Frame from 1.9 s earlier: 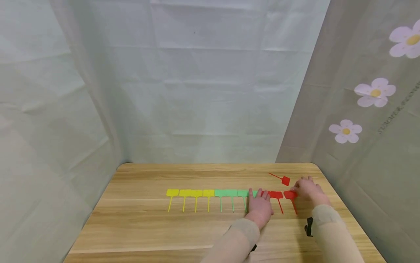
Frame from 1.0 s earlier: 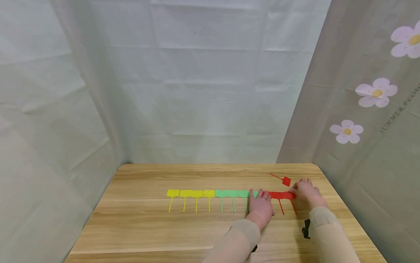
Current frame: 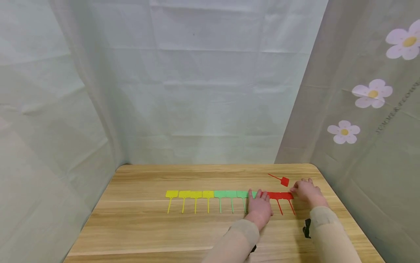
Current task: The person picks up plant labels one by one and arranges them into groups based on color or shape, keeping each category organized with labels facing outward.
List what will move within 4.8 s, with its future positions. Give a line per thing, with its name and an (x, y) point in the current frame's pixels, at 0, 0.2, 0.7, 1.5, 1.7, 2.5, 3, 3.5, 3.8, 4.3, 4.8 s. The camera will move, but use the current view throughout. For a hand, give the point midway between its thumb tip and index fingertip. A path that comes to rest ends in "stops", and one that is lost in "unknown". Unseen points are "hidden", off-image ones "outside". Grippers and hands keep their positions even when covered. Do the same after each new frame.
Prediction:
right hand: (286, 192) (286, 192) (287, 190) (278, 181) (279, 182) (280, 185) stops

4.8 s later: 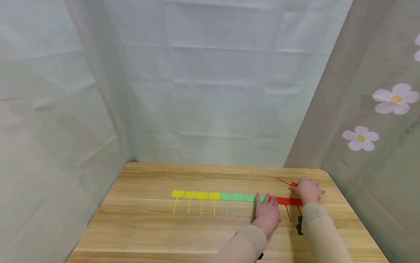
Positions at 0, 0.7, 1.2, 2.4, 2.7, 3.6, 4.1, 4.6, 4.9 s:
red plastic plant label: (293, 185) (293, 185) (299, 183) (317, 180) (325, 184) (319, 198) (311, 204) stops
right hand: (289, 191) (289, 189) (290, 190) (310, 187) (324, 188) (319, 195) (310, 201) stops

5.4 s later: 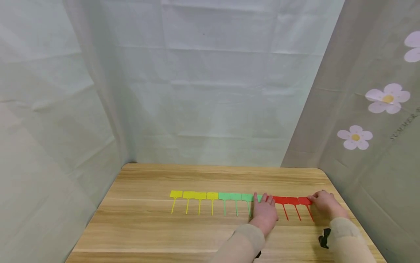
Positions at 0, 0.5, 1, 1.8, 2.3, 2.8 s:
right hand: (305, 200) (305, 199) (306, 199) (308, 201) (311, 200) (315, 198)

